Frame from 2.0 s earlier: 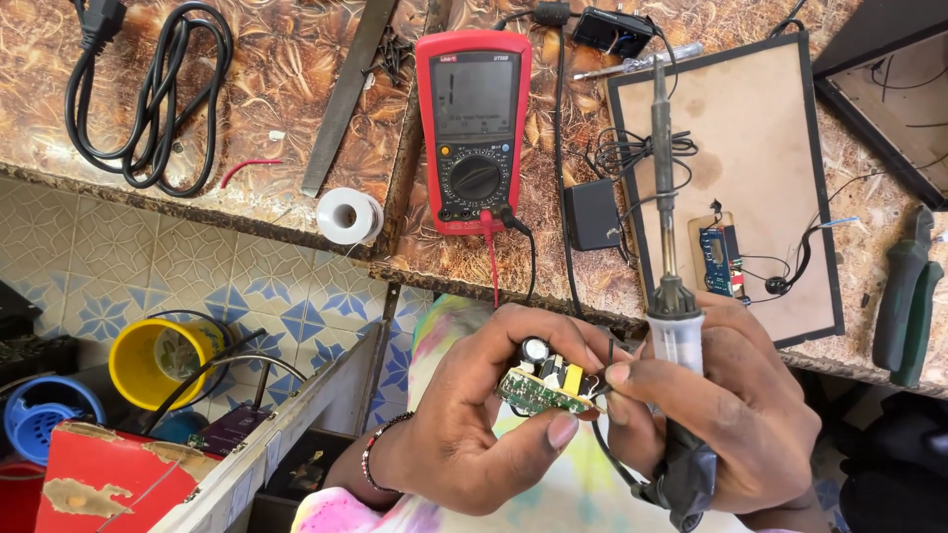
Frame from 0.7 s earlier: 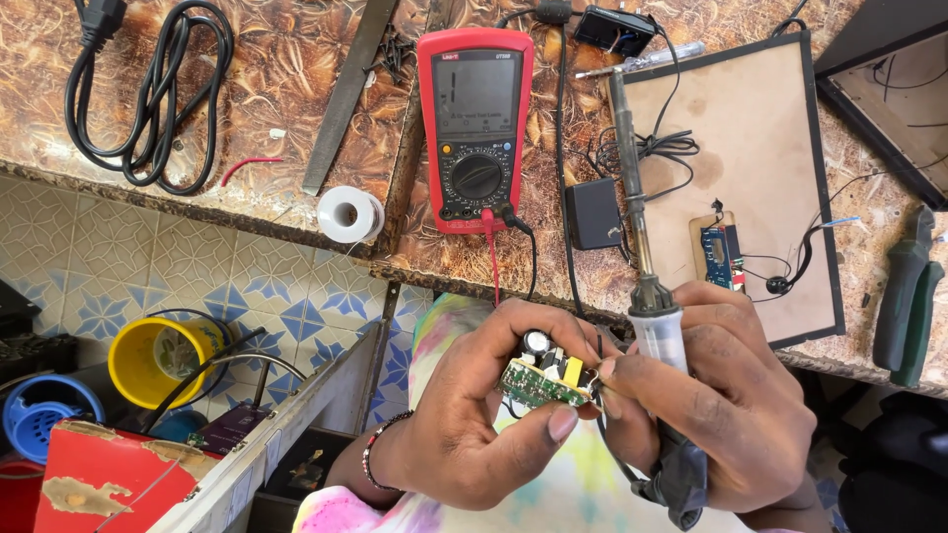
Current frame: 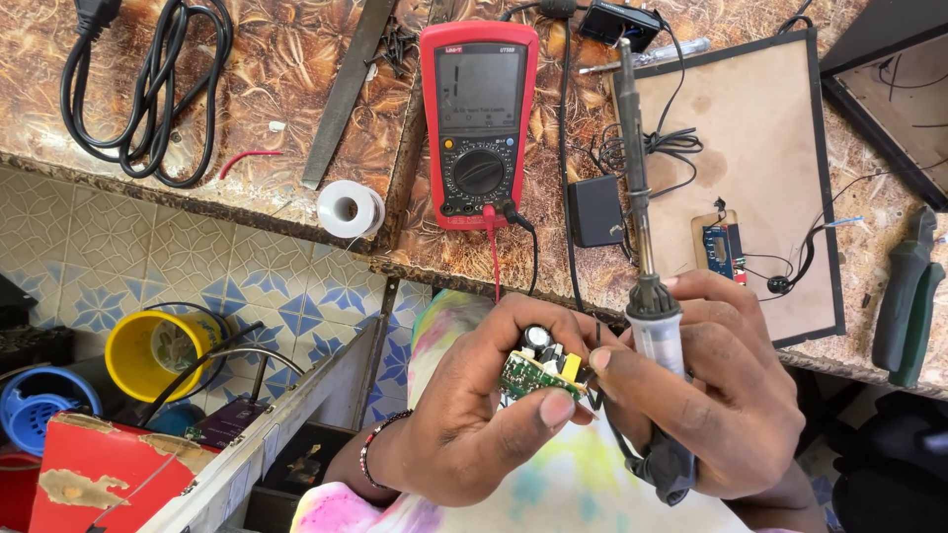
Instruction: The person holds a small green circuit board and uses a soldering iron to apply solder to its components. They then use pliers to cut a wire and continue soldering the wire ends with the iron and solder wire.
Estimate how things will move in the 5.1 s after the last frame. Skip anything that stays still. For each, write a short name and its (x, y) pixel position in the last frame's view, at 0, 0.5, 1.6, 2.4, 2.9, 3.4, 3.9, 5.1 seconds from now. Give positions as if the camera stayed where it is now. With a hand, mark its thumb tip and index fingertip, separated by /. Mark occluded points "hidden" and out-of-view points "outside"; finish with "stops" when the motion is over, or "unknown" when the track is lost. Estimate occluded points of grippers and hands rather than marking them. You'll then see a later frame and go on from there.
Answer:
small green circuit board: (545, 370) (551, 374) (499, 345) (487, 344) (490, 341) (491, 340) (502, 341) (551, 397)
soldering iron: (652, 301) (667, 305) (802, 436) (763, 434) (784, 440) (785, 441) (820, 436) (762, 307)
left hand: (555, 394)/(581, 348) (565, 400)/(584, 342) (521, 353)/(522, 306) (508, 353)/(503, 297) (513, 350)/(506, 295) (514, 348)/(509, 294) (524, 354)/(525, 298) (581, 423)/(592, 359)
right hand: (603, 380)/(598, 359) (611, 391)/(611, 366) (758, 430)/(785, 446) (847, 457)/(754, 461) (717, 450)/(741, 461) (711, 436)/(747, 464) (783, 450)/(781, 466) (768, 356)/(670, 339)

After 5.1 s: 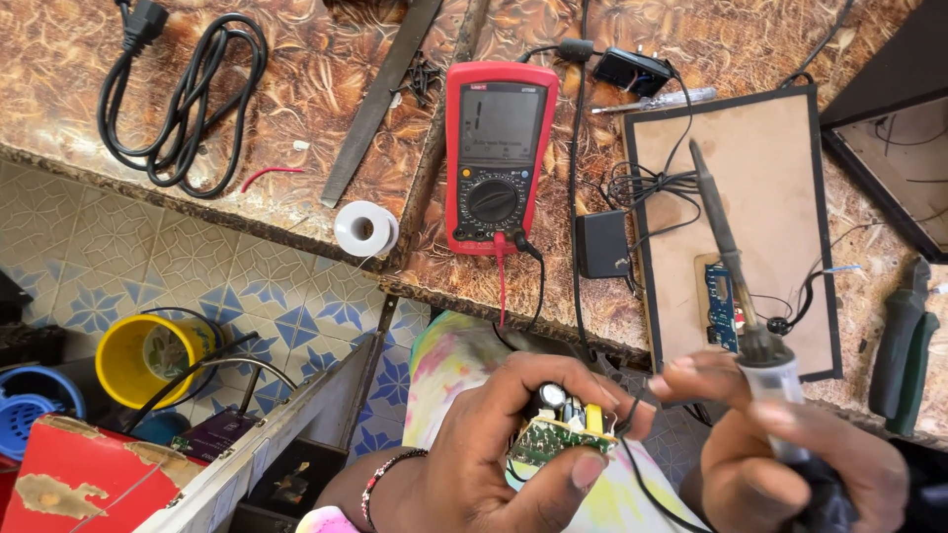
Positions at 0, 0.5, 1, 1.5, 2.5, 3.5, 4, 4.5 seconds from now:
small green circuit board: (563, 431) (585, 450) (588, 449) (575, 419) (560, 375) (597, 367) (599, 365) (603, 361)
soldering iron: (763, 349) (753, 368) (759, 383) (729, 377) (760, 341) (697, 355) (698, 340) (708, 344)
thin black wire: hidden hidden hidden hidden (622, 396) (770, 316) (765, 337) hidden
left hand: (593, 458)/(603, 395) (611, 485)/(625, 413) (614, 484)/(626, 411) (600, 436)/(616, 401) (560, 391)/(601, 324) (588, 373)/(640, 338) (586, 366)/(643, 337) (598, 373)/(645, 332)
right hand: (769, 399)/(673, 375) (672, 463)/(768, 442) (682, 469)/(776, 462) (695, 459)/(672, 429) (718, 423)/(652, 387) (666, 432)/(679, 418) (661, 443)/(677, 427) (657, 428)/(677, 410)

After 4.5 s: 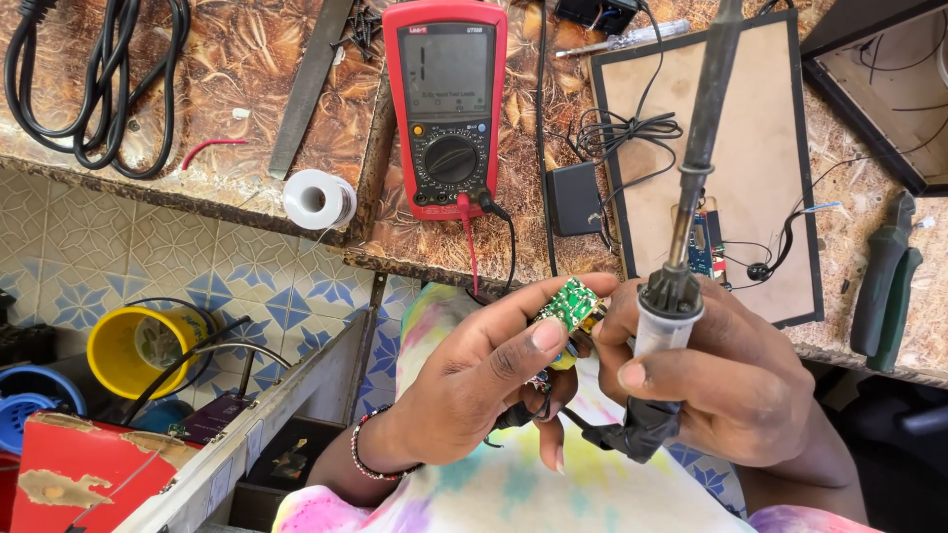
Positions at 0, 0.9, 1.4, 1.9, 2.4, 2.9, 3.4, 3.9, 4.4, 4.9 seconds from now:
small green circuit board: (566, 318) (566, 321) (563, 322) (566, 335) (544, 335) (540, 335) (519, 331) (532, 331) (511, 347) (515, 344)
soldering iron: (671, 292) (688, 302) (709, 352) (731, 387) (735, 393) (768, 341) (884, 414) (793, 345) (852, 442) (783, 435)
thin black wire: hidden hidden (631, 284) (622, 307) (596, 269) (597, 269) (561, 253) (575, 258) (540, 256) (541, 252)
left hand: (557, 331)/(612, 285) (558, 338)/(613, 283) (566, 347)/(608, 279) (578, 370)/(611, 297) (565, 365)/(581, 302) (562, 364)/(567, 294) (523, 352)/(540, 283) (545, 359)/(559, 294) (544, 374)/(514, 284) (548, 364)/(510, 287)
right hand: (622, 383)/(639, 364) (628, 385)/(648, 372) (620, 372)/(669, 413) (624, 401)/(667, 431) (610, 403)/(677, 442) (665, 399)/(703, 406) (916, 527)/(873, 457) (738, 425)/(709, 348) (825, 463)/(792, 468) (876, 478)/(761, 463)

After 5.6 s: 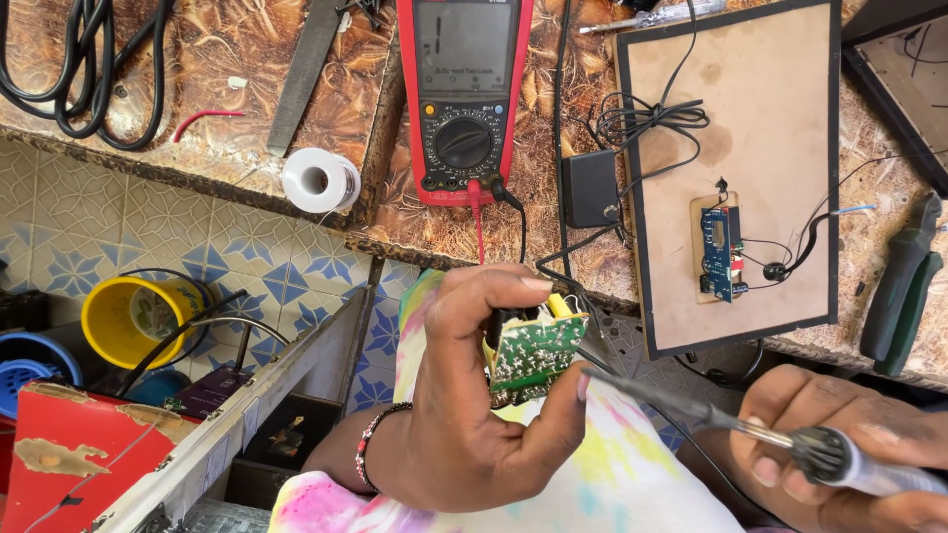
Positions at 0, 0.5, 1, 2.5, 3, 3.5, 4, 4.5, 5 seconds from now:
small green circuit board: (536, 349) (521, 324) (526, 330) (528, 340) (539, 347) (566, 350) (567, 340) (579, 358) (588, 361)
soldering iron: (819, 455) (886, 452) (747, 501) hidden (887, 327) (729, 319) (739, 364) (796, 398) (791, 391)
thin black wire: (570, 250) (586, 327) (588, 328) (593, 345) (615, 323) (636, 303) (656, 283) (642, 280) (628, 277)
left hand: (578, 373)/(530, 287) (484, 354)/(602, 308) (513, 386)/(603, 302) (501, 383)/(617, 327) (492, 368)/(633, 362) (539, 374)/(595, 368) (584, 377)/(632, 310) (597, 408)/(641, 319) (615, 420)/(639, 309)
right hand: (936, 513)/(798, 482) (825, 456)/(831, 479) (738, 515)/(753, 505) unknown

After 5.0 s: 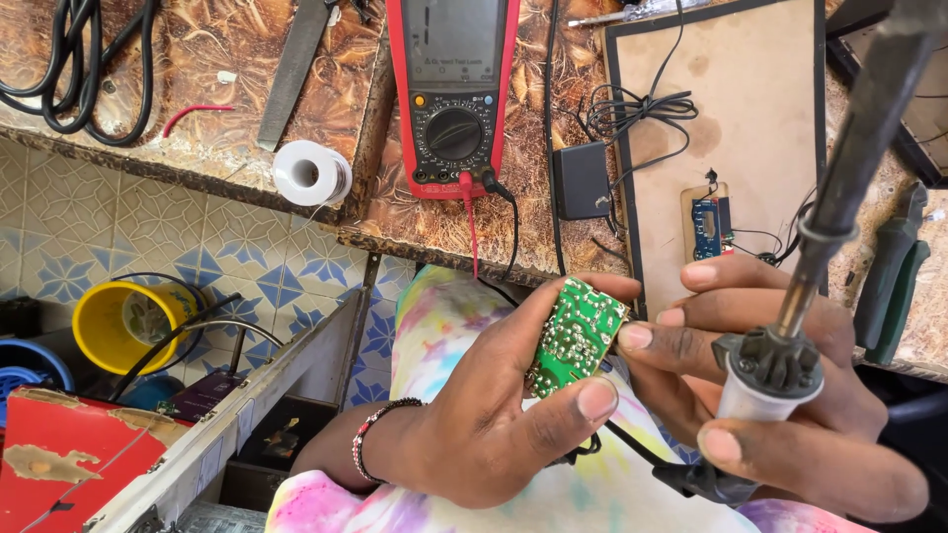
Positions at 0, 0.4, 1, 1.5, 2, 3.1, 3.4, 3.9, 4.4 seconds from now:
small green circuit board: (576, 339) (581, 343) (572, 335) (575, 341) (577, 339) (517, 295) (519, 298) (524, 301) (527, 302)
soldering iron: (776, 363) (799, 364) (789, 363) (817, 364) (789, 325) (758, 432) (769, 410) (779, 417) (777, 423)
thin black wire: (615, 256) (618, 259) (624, 264) (603, 260) (611, 261) (521, 208) (515, 208) (523, 217) (528, 216)
left hand: (602, 392)/(628, 290) (608, 394)/(609, 276) (582, 366)/(618, 301) (595, 385)/(621, 324) (600, 380)/(619, 331) (544, 314)/(545, 243) (547, 319)/(541, 248) (555, 324)/(548, 255) (560, 325)/(553, 257)
right hand: (622, 387)/(734, 427) (638, 419)/(752, 418) (650, 431)/(728, 415) (646, 414)/(752, 424) (720, 407)/(676, 331) (830, 493)/(797, 450) (843, 470)/(833, 443) (861, 482)/(838, 457) (853, 485)/(833, 459)

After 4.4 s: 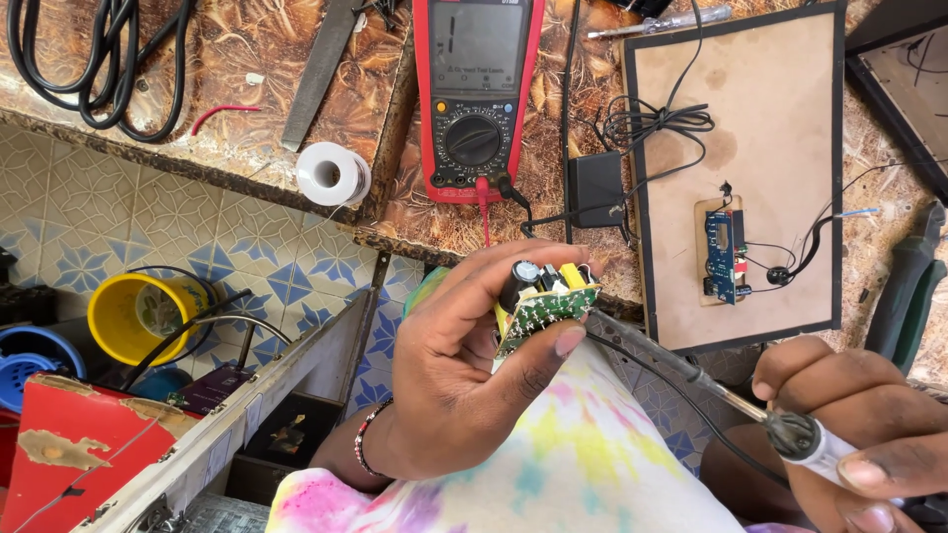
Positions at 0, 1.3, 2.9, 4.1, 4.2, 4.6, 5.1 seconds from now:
small green circuit board: (545, 303) (544, 310) outside (728, 307) (732, 304) (761, 208) (769, 101)
soldering iron: (789, 434) (784, 446) hidden outside outside hidden hidden
thin black wire: (548, 219) (546, 222) (124, 485) (711, 331) (718, 334) (784, 339) (895, 245)
left hand: (577, 327)/(571, 260) (574, 332)/(569, 265) outside (711, 332)/(713, 296) (714, 328)/(712, 290) (771, 196)/(774, 162) (753, 127)/(764, 50)
right hand: (866, 498)/(846, 472) (850, 517)/(835, 481) outside (759, 351)/(728, 346) (769, 363)/(737, 355) (859, 466)/(856, 444) (914, 291)/(934, 280)

